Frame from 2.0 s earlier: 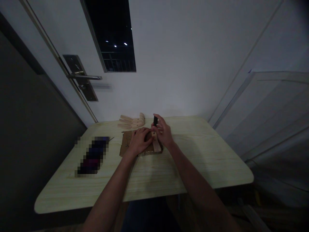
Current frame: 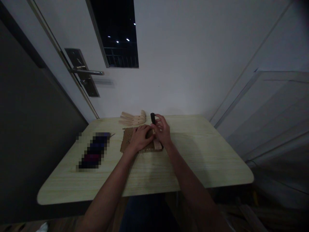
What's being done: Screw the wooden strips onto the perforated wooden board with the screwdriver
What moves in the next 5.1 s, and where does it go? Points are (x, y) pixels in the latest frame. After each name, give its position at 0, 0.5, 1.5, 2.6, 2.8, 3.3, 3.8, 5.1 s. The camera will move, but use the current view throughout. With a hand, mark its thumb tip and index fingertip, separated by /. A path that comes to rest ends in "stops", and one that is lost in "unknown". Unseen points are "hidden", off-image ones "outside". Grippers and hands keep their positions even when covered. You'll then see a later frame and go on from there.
right hand: (151, 124)/(154, 115) (156, 124)/(154, 121) (156, 125)/(158, 114) (155, 125)/(158, 112) (155, 124)/(158, 113) (154, 124)/(158, 114) (156, 123)/(159, 113) (157, 123)/(158, 112)

